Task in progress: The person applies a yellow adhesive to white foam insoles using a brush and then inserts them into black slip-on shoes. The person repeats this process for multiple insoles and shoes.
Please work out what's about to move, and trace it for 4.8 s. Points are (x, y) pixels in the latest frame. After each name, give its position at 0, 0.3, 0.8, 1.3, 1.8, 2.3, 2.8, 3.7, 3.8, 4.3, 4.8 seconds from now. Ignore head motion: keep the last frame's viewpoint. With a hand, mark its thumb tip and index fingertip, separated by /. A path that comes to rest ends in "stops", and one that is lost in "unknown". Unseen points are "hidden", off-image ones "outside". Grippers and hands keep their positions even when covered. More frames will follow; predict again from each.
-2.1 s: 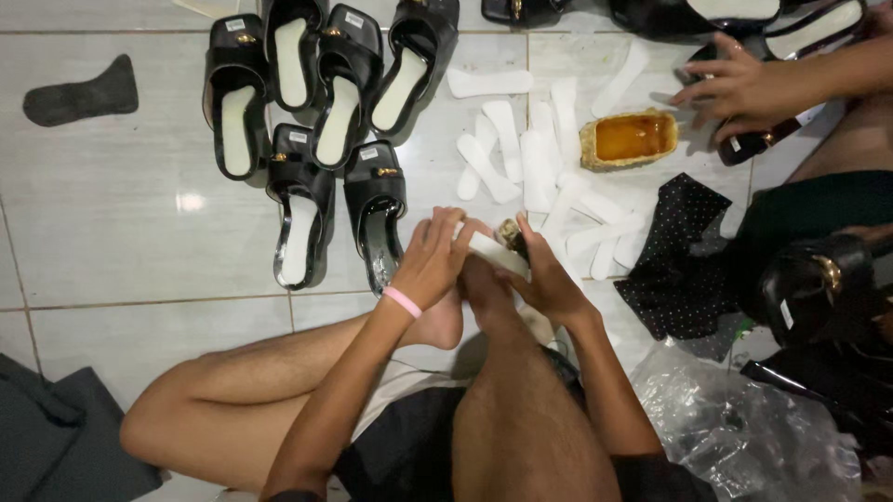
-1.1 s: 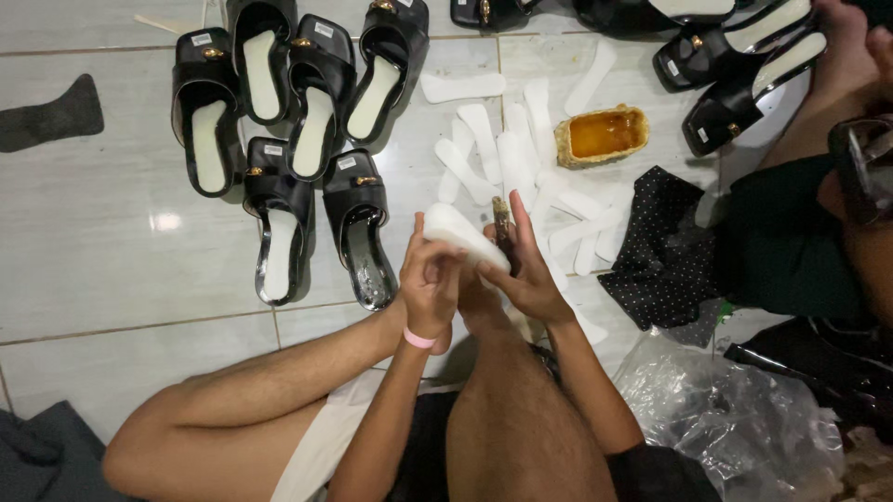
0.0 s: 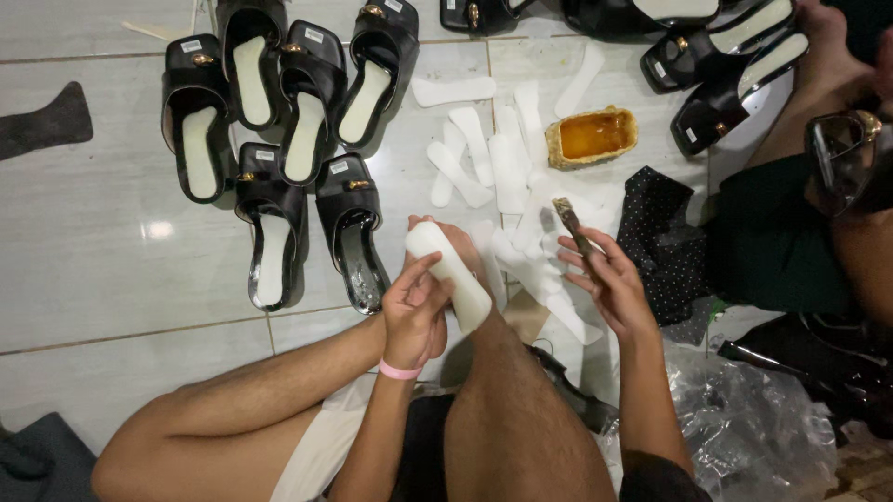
stack of white foam insoles: (449, 275) (461, 282) (482, 293) (483, 299) (482, 305) (485, 308) (478, 299) (481, 292) (481, 293) (486, 289) (487, 279)
glue brush with red-tipped handle: (579, 241) (596, 234) (664, 143) (635, 133) (611, 141) (633, 148) (639, 180) (641, 163) (639, 180) (649, 254) (560, 277)
left hand: (447, 285)/(441, 255) (458, 291)/(456, 256) (482, 312)/(478, 281) (483, 317)/(480, 280) (483, 322)/(474, 282) (488, 328)/(478, 285) (480, 316)/(470, 272) (482, 310)/(470, 264) (484, 309)/(471, 263) (481, 308)/(473, 258) (484, 303)/(477, 248)
right hand: (590, 256)/(578, 231) (579, 255)/(588, 218) (651, 138)/(659, 124) (620, 125)/(625, 118) (598, 135)/(602, 125) (626, 137)/(625, 133) (628, 174)/(628, 165) (634, 160)/(637, 154) (631, 177)/(633, 170) (637, 256)/(632, 241) (544, 288)/(538, 265)

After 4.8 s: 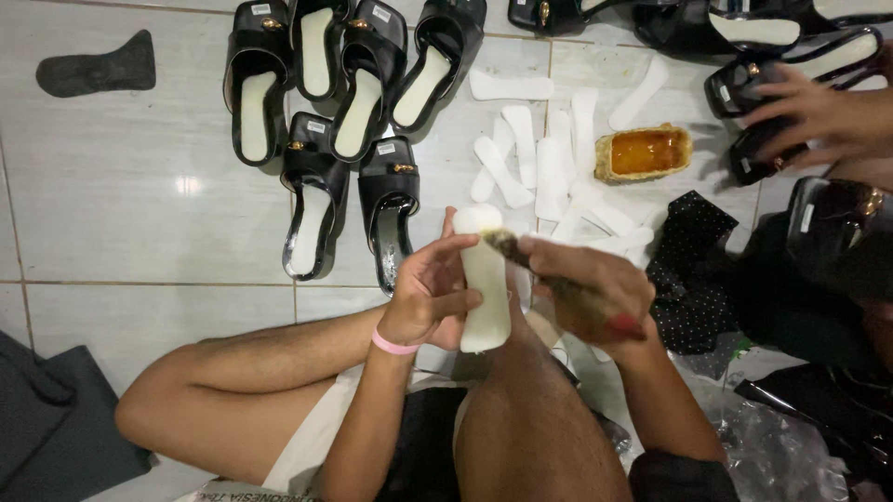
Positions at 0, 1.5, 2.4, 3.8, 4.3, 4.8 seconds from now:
stack of white foam insoles: (483, 278) (523, 260) (543, 258) (585, 279) (583, 279) (581, 270)
glue brush with red-tipped handle: (564, 286) (630, 312) (728, 256) (760, 197) (713, 259) (777, 232)
left hand: (476, 303)/(477, 240) (517, 288)/(516, 221) (536, 290)/(529, 230) (574, 315)/(582, 249) (578, 315)/(581, 255) (567, 303)/(567, 240)
right hand: (543, 296)/(541, 268) (607, 323)/(594, 302) (675, 270)/(683, 242) (702, 214)/(707, 187) (677, 269)/(691, 231) (735, 219)/(745, 200)

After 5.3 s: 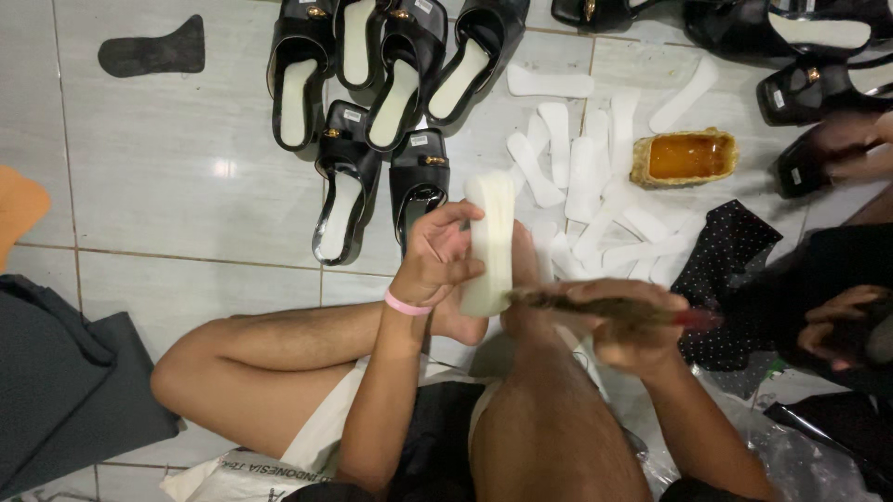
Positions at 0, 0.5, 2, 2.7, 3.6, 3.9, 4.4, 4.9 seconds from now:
stack of white foam insoles: (490, 244) (487, 247) (482, 243) (469, 237) (474, 252) (462, 247) (460, 256) (455, 244)
glue brush with red-tipped handle: (611, 307) (593, 330) (568, 354) (558, 325) (620, 269) (560, 283) (566, 298) (550, 296)
left hand: (480, 273)/(481, 215) (479, 296)/(483, 219) (476, 290)/(480, 212) (463, 283)/(468, 205) (454, 297)/(469, 217) (449, 290)/(461, 210) (441, 299)/(456, 220) (437, 290)/(452, 210)
right hand: (596, 338)/(579, 300) (587, 348)/(568, 309) (542, 368)/(533, 335) (535, 331)/(530, 300) (579, 263)/(577, 246) (572, 299)/(538, 271) (536, 302)/(527, 294) (519, 295)/(508, 268)

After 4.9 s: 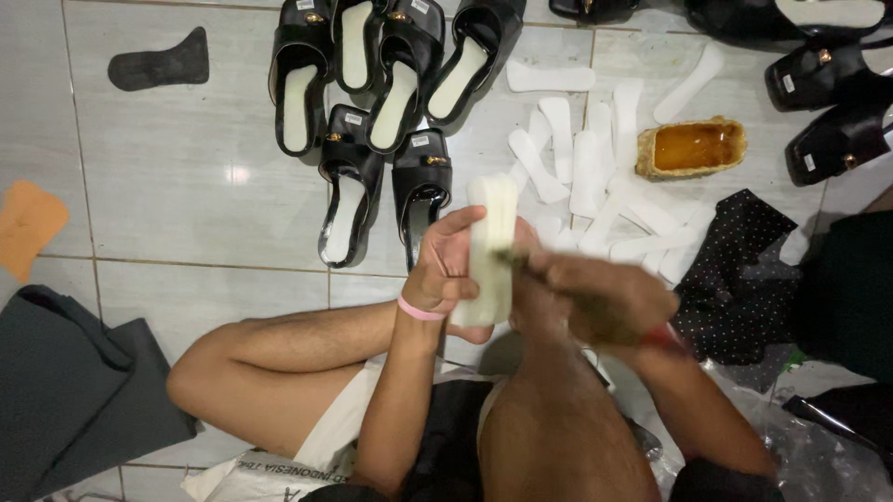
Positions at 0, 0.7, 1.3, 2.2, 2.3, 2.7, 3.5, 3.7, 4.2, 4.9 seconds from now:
stack of white foam insoles: (488, 250) (509, 266) (494, 260) (499, 266) (499, 269) (491, 263) (463, 225) (462, 231) (476, 261) (454, 257)
glue brush with red-tipped handle: (589, 300) (614, 236) (603, 310) (616, 243) (618, 234) (636, 182) (564, 250) (569, 256) (566, 283) (735, 173)
left hand: (472, 297)/(484, 214) (491, 307)/(508, 233) (479, 299)/(492, 226) (485, 305)/(504, 233) (482, 309)/(503, 239) (481, 282)/(491, 246) (462, 242)/(443, 227) (457, 251)/(443, 246) (474, 283)/(485, 234) (462, 267)/(464, 237)
right hand: (557, 300)/(543, 271) (628, 243)/(598, 220) (575, 321)/(568, 297) (580, 249)/(576, 229) (582, 242)/(582, 218) (613, 183)/(618, 168) (511, 278)/(527, 233) (505, 279)/(551, 246) (520, 306)/(528, 262) (731, 172)/(750, 144)

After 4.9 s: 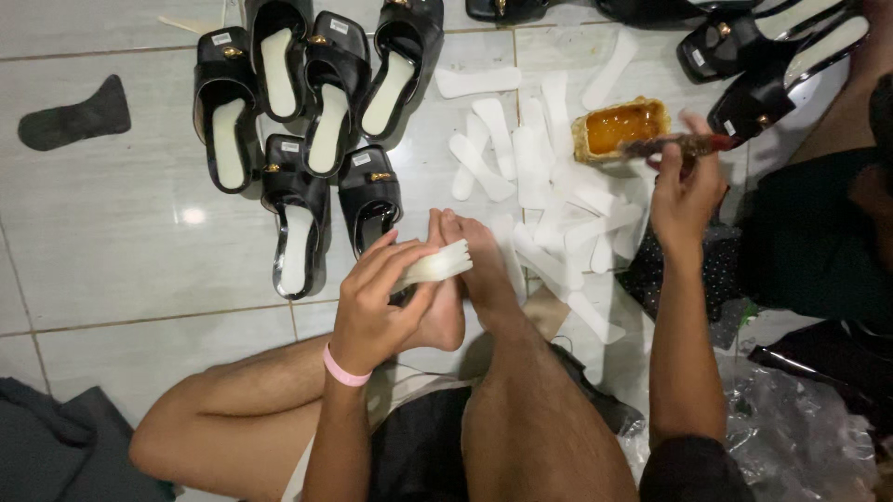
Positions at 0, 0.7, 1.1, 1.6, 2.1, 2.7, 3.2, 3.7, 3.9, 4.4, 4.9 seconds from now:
stack of white foam insoles: (424, 268) (435, 256) (427, 251) (449, 246) (435, 246) (444, 232) (450, 243) (436, 236) (449, 237) (457, 255) (457, 238)
glue brush with red-tipped handle: (675, 145) (632, 108) (689, 124) (732, 174) (581, 227) (537, 295) (580, 236) (551, 263) (555, 290) (587, 248) (597, 204)
left hand: (433, 276)/(430, 246) (444, 269)/(414, 214) (435, 262)/(401, 210) (454, 262)/(421, 209) (457, 264)/(449, 233) (454, 253)/(448, 221) (464, 257)/(455, 225) (455, 254)/(453, 224) (462, 257)/(456, 223) (458, 268)/(453, 232) (451, 257)/(447, 224)
right hand: (672, 144)/(683, 116) (625, 107)/(633, 97) (683, 120)/(685, 107) (730, 173)/(735, 156) (559, 224)/(558, 203) (530, 298)/(528, 276) (565, 243)/(567, 216) (599, 262)/(534, 262) (561, 307)/(537, 270) (572, 253)/(552, 242) (585, 200)/(586, 184)

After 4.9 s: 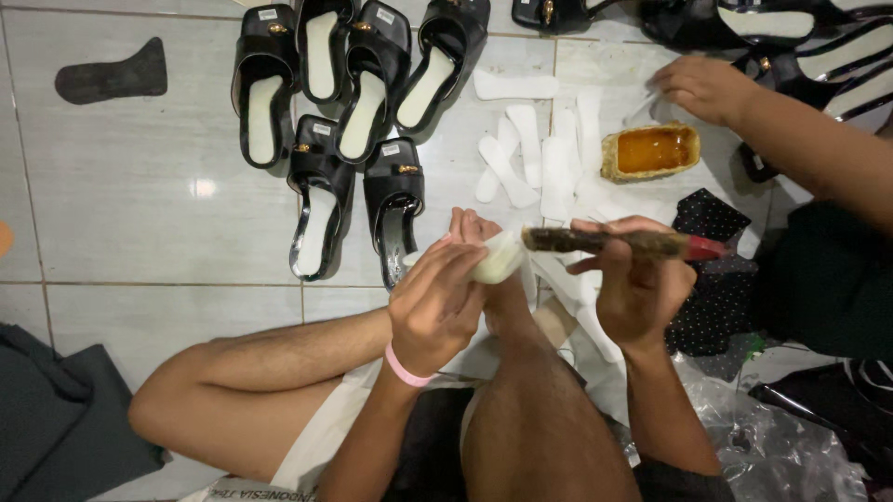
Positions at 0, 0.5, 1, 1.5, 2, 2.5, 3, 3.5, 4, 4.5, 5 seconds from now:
stack of white foam insoles: (486, 259) (484, 257) (471, 255) (469, 263) (482, 270) (470, 302) (464, 302) (461, 279) (460, 283) (452, 296) (472, 317)
glue brush with red-tipped handle: (625, 244) (610, 265) (605, 288) (623, 262) (628, 254) (573, 341) (564, 333) (710, 145) (721, 151) (776, 185) (586, 316)
left hand: (476, 276)/(478, 246) (480, 278)/(477, 245) (484, 268)/(451, 222) (483, 279)/(467, 248) (488, 291)/(469, 246) (461, 281)/(475, 243) (450, 277)/(462, 242) (452, 271)/(451, 233) (451, 267)/(417, 218) (442, 282)/(442, 271) (458, 286)/(460, 273)
right hand: (615, 239)/(616, 223) (588, 258)/(594, 241) (620, 294)/(586, 276) (599, 256)/(597, 237) (628, 251)/(624, 230) (557, 345)/(554, 329) (540, 334)/(541, 323) (706, 135)/(711, 130) (716, 141)/(714, 131) (782, 169)/(785, 166) (563, 304)/(574, 298)

